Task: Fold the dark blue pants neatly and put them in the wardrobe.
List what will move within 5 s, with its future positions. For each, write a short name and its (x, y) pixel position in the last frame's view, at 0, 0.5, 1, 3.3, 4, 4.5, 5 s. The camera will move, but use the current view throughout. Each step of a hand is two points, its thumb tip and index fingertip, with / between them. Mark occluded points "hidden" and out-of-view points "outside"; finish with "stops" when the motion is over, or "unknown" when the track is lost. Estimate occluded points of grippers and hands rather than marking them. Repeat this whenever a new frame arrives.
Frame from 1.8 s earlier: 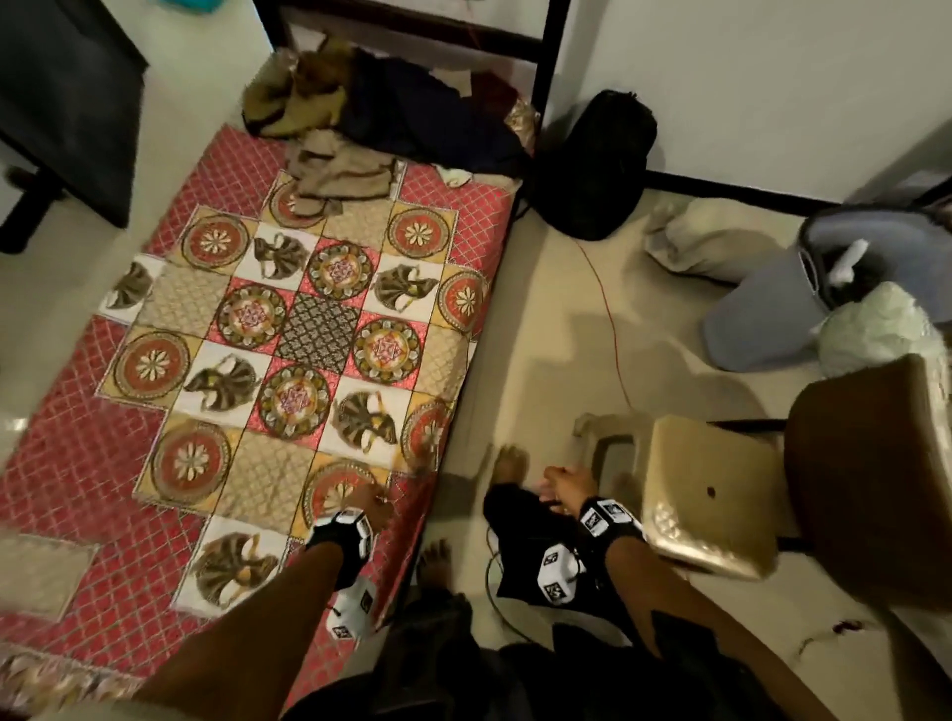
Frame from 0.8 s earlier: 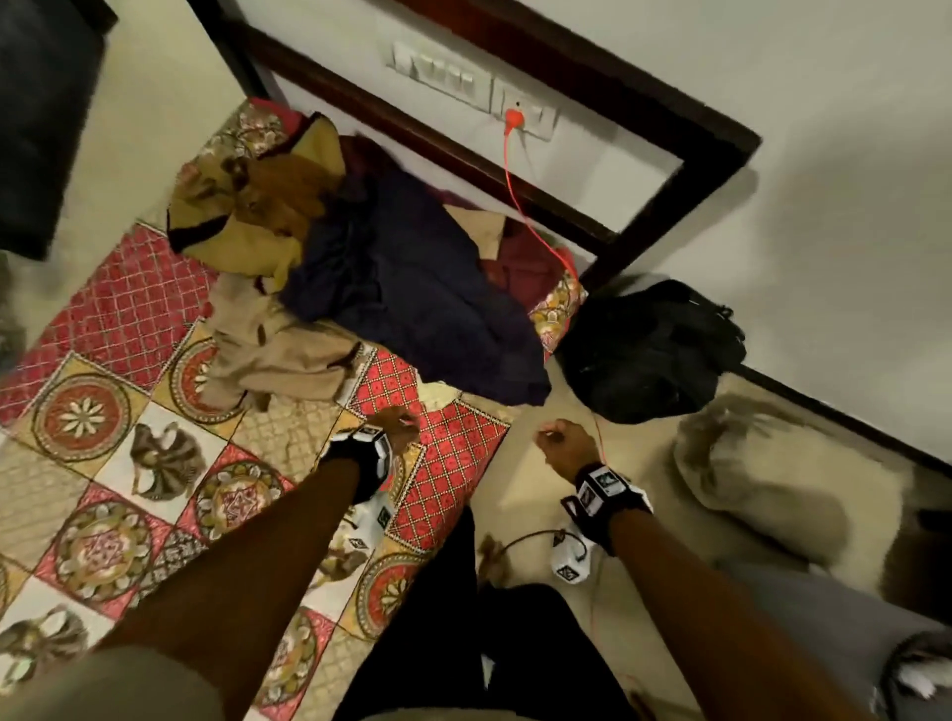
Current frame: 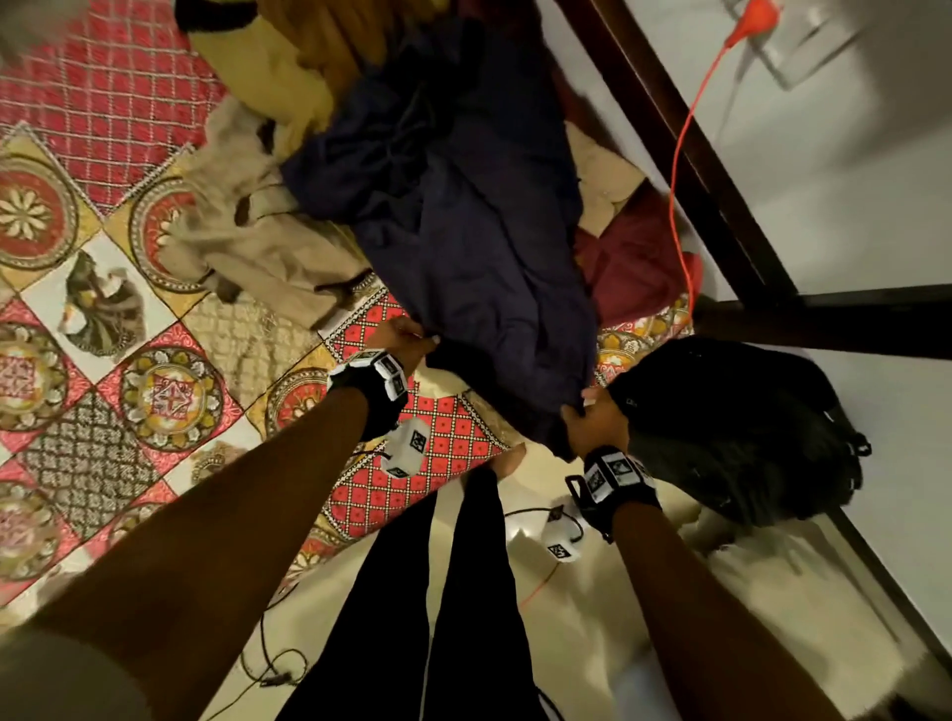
dark blue pants: (469, 223) (404, 260) (53, 568) outside outside (22, 416) (62, 437)
left hand: (437, 338)/(422, 338) (273, 417)/(241, 411) outside unknown
right hand: (565, 406)/(583, 394) (507, 416)/(518, 401) outside unknown

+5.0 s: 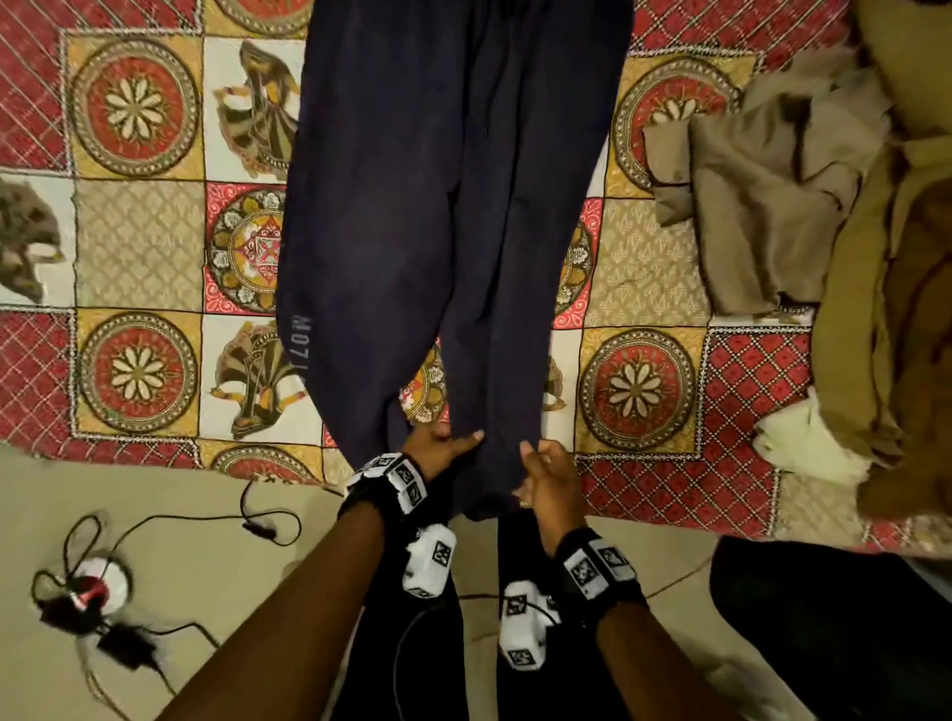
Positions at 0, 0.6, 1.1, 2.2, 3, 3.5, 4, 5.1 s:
dark blue pants: (454, 223) (457, 266) (444, 256) (409, 265) (432, 288) (445, 277) (466, 246) (466, 212)
left hand: (482, 433)/(474, 440) (468, 512)/(470, 490) (326, 450)/(317, 443) (282, 500)/(309, 471) (303, 580)/(301, 571) (340, 456)/(344, 451) (328, 144)/(303, 123) outside
right hand: (521, 444)/(521, 454) (551, 527)/(550, 491) (475, 459)/(477, 458) (364, 499)/(368, 464) (417, 586)/(431, 582) (479, 457)/(472, 460) (579, 131)/(580, 163) outside

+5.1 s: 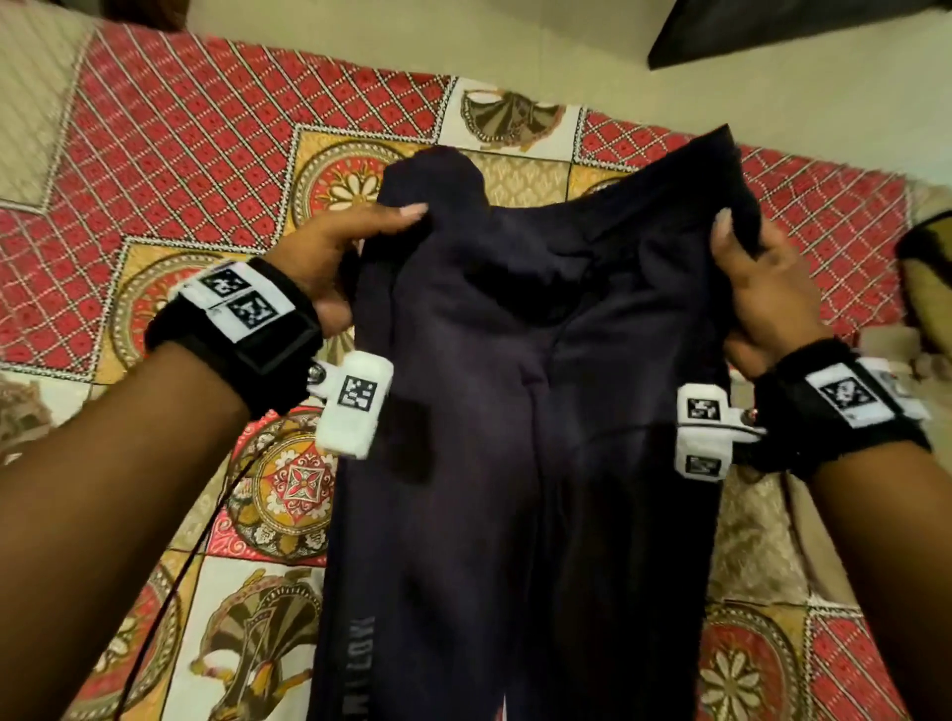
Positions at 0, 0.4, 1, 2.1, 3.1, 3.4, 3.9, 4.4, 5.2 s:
dark blue pants: (535, 461) (540, 487) (512, 375) (520, 450) (525, 425) (525, 425) (525, 425) (525, 425) (506, 446)
left hand: (432, 234)/(443, 222) (322, 192)/(298, 194) outside (328, 592)/(337, 604) outside (383, 701)/(380, 639) (375, 597)/(352, 539) (387, 485)/(354, 419) (437, 310)/(411, 232)
right hand: (712, 216)/(697, 211) (847, 234)/(843, 226) outside/(771, 29) (467, 651)/(463, 644) outside (424, 678)/(406, 619) (434, 521)/(447, 471) (470, 409)/(514, 365) (557, 260)/(566, 238)

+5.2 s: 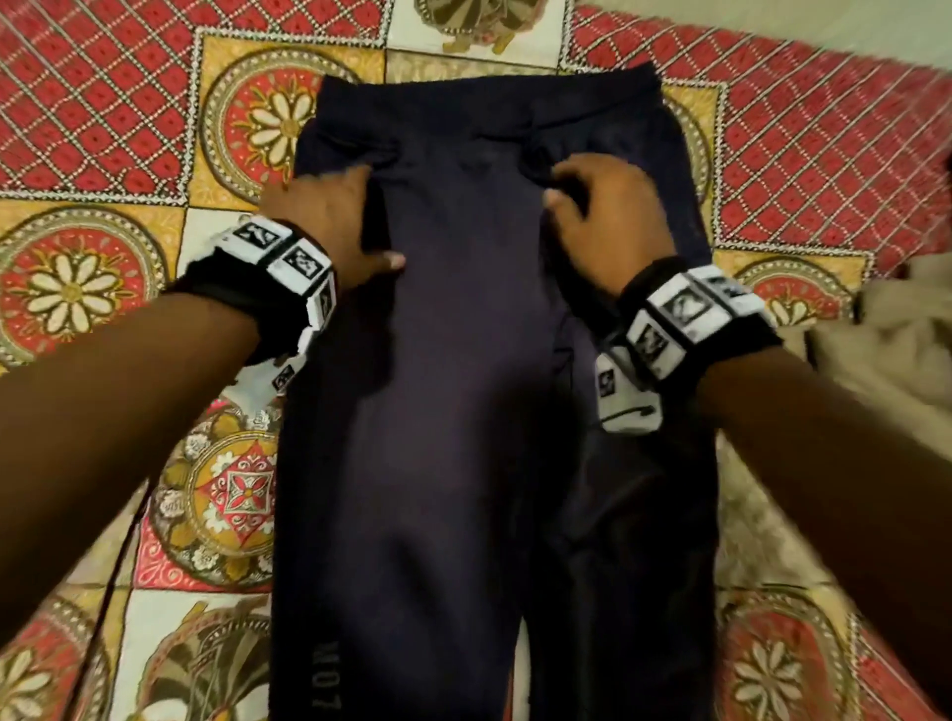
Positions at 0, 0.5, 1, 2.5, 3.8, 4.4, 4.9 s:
dark blue pants: (498, 424) (495, 409) (497, 417) (486, 381) (463, 377) (463, 377) (472, 443)
left hand: (403, 265)/(362, 165) (388, 138)/(381, 115) (320, 114)/(294, 60) (514, 390)/(498, 394) (598, 629)/(547, 486) outside/(565, 689) outside
right hand: (550, 190)/(560, 162) (627, 136)/(629, 77) (574, 125)/(598, 75) (725, 379)/(727, 398) (620, 577)/(687, 525) outside outside

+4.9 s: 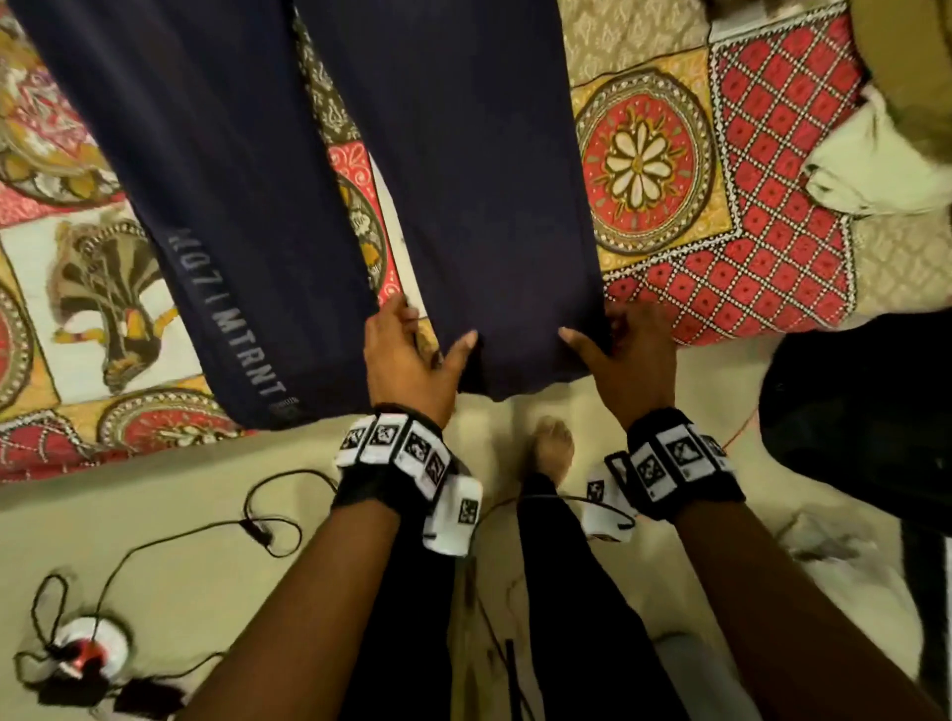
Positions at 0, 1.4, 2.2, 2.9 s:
dark blue pants: (335, 104) (379, 179) (273, 46) (302, 20)
left hand: (471, 337)/(413, 303) (320, 455)/(308, 457) (194, 387)/(206, 399) (73, 127)/(51, 160)
right hand: (567, 327)/(601, 323) (519, 431)/(521, 430) (368, 358)/(393, 365) (315, 30)/(347, 71)

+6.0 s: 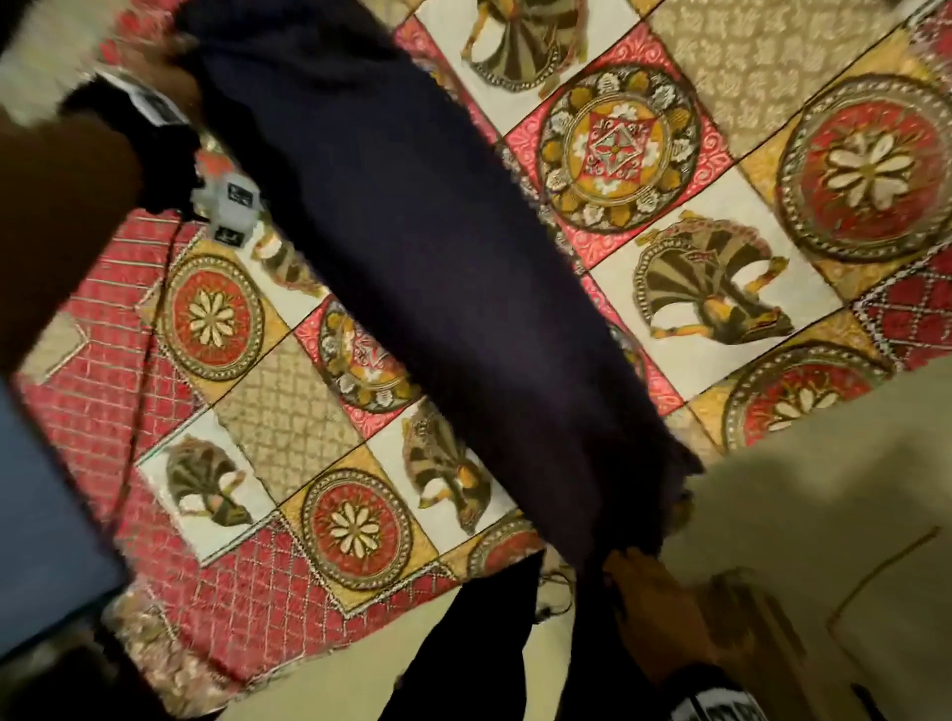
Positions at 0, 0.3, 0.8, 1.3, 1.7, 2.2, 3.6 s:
dark blue pants: (439, 268) (437, 267) (434, 266) (431, 264) (431, 296) (452, 311) (522, 371)

